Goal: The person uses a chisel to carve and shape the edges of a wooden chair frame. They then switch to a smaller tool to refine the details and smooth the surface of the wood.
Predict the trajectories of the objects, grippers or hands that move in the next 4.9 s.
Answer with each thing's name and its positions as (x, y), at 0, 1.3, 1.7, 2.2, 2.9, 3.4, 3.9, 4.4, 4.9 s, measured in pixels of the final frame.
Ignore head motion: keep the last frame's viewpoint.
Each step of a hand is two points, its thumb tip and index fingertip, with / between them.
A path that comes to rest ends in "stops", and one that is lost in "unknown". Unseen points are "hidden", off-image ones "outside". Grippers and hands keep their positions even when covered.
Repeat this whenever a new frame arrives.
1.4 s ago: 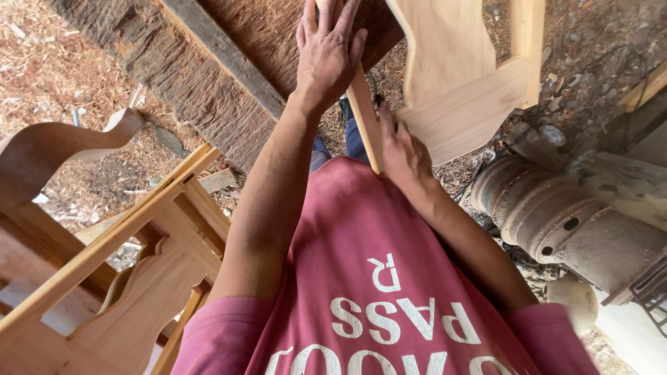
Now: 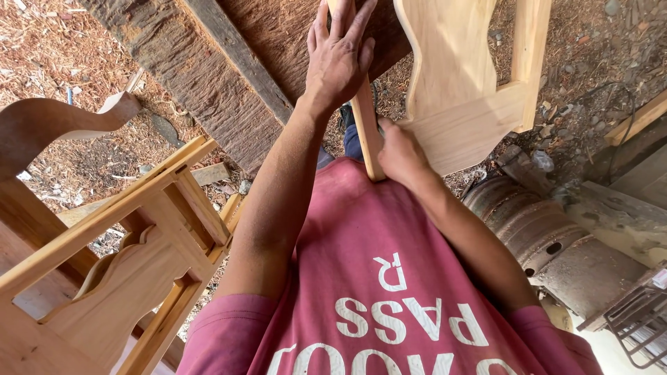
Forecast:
light wooden chair back frame: (448, 36) (446, 35) (446, 36) (449, 1) outside outside outside outside (434, 6)
small folded piece of sandpaper: (379, 127) (388, 128) (390, 107) (394, 110) (408, 109) (402, 109) (395, 107) (393, 94) (396, 105)
left hand: (371, 40)/outside (371, 40)/outside (372, 42)/(371, 0) (383, 102)/(380, 65) (383, 124)/(366, 132) (382, 131)/(370, 144) stops
right hand: (388, 151)/(380, 123) (413, 169)/(393, 128) (405, 142)/(396, 106) (420, 147)/(402, 109) (409, 124)/(416, 109) (429, 121)/(408, 100) (430, 116)/(395, 103) (425, 102)/(406, 92) (434, 129)/(419, 103)

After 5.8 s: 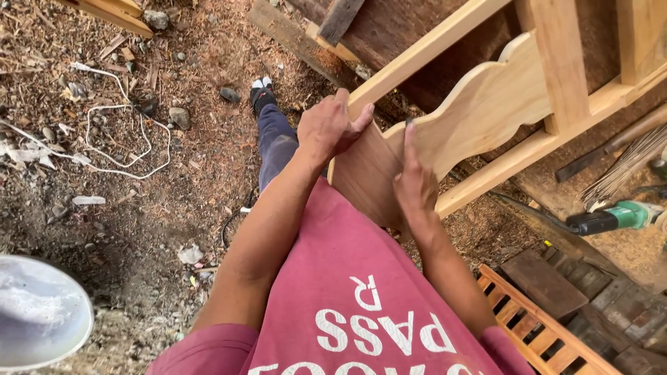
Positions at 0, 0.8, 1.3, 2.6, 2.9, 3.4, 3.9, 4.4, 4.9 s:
light wooden chair back frame: (507, 90) (506, 88) (509, 89) (532, 92) (522, 92) (520, 92) (520, 89) (511, 93) (517, 91)
small folded piece of sandpaper: (409, 122) (417, 117) (427, 102) (421, 106) (427, 118) (428, 122) (426, 107) (427, 120) (414, 115)
left hand: (372, 104)/(346, 109) (372, 104)/(345, 108) (372, 104)/(345, 106) (383, 108)/(381, 89) (425, 120)/(432, 112) (415, 115)/(416, 116) (390, 95)/(398, 80) (379, 96)/(352, 109) (378, 97)/(351, 109)
right hand: (412, 167)/(416, 124) (419, 159)/(425, 119) (424, 139)/(429, 103) (424, 153)/(423, 105) (415, 153)/(428, 114) (432, 153)/(417, 121) (423, 140)/(418, 127) (432, 104)/(425, 134) (425, 134)/(405, 118)

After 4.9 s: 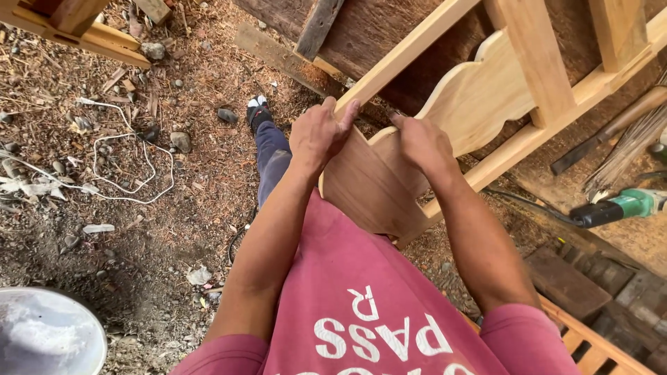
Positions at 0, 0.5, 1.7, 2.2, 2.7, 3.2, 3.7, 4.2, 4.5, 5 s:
small folded piece of sandpaper: (395, 117) (399, 124) (376, 124) (378, 138) (369, 132) (368, 138) (371, 131) (364, 126) (378, 118) (388, 121)
right hand: (406, 134)/(387, 121) (411, 154)/(393, 124) (390, 154)/(374, 121) (396, 162)/(377, 133) (384, 144)/(379, 148) (383, 172)/(368, 132) (384, 146)/(373, 145) (388, 153)/(364, 126) (385, 153)/(381, 126) (396, 149)/(384, 126)

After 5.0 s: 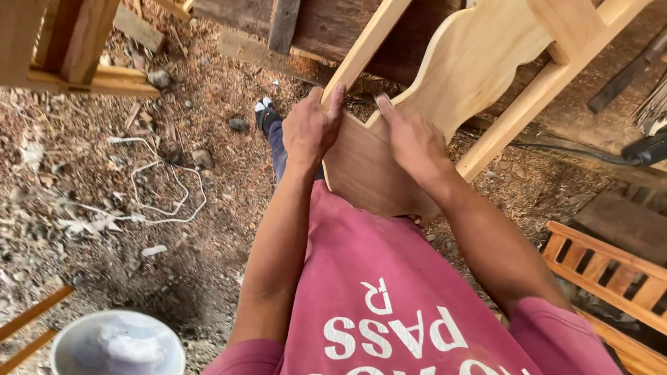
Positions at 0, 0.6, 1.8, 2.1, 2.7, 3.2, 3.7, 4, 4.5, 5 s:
light wooden chair back frame: (490, 40) (493, 42) (493, 33) (488, 22) (486, 15) (488, 14) (489, 13) (488, 13) (494, 20) (482, 50)
small folded piece of sandpaper: (381, 99) (388, 84) (399, 92) (390, 89) (378, 89) (380, 87) (390, 78) (389, 86) (407, 63) (412, 143)
left hand: (341, 84)/(328, 105) (342, 84)/(328, 106) (342, 83)/(326, 106) (340, 83)/(327, 105) (340, 83)/(325, 97) (341, 82)/(325, 95) (340, 81)/(325, 94) (339, 81)/(326, 94) (339, 79)/(326, 95) (363, 152)/(368, 136)
right hand: (395, 127)/(379, 104) (392, 115)/(390, 94) (413, 109)/(400, 104) (408, 109)/(395, 109) (381, 109)/(373, 102) (393, 125)/(382, 95) (405, 123)/(396, 81) (396, 125)/(395, 96) (393, 111)/(403, 92) (413, 206)/(417, 149)

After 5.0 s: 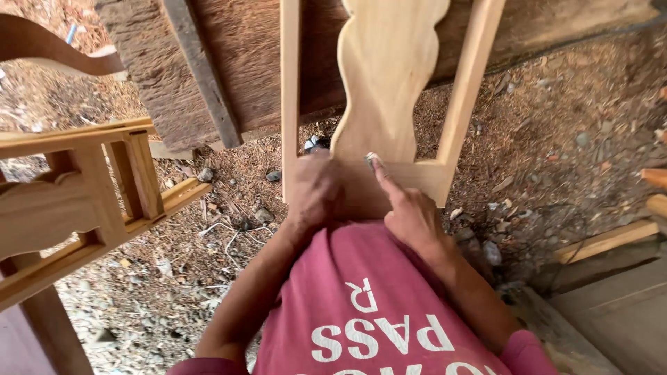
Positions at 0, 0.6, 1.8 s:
light wooden chair back frame: (390, 42) (402, 36) (357, 26)
small folded piece of sandpaper: (371, 159) (431, 159) (324, 115)
left hand: (340, 183)/(338, 168) (324, 24)/outside (292, 135)/(281, 132)
right hand: (401, 211)/(377, 162) (438, 209)/(437, 157) (356, 137)/(326, 112)

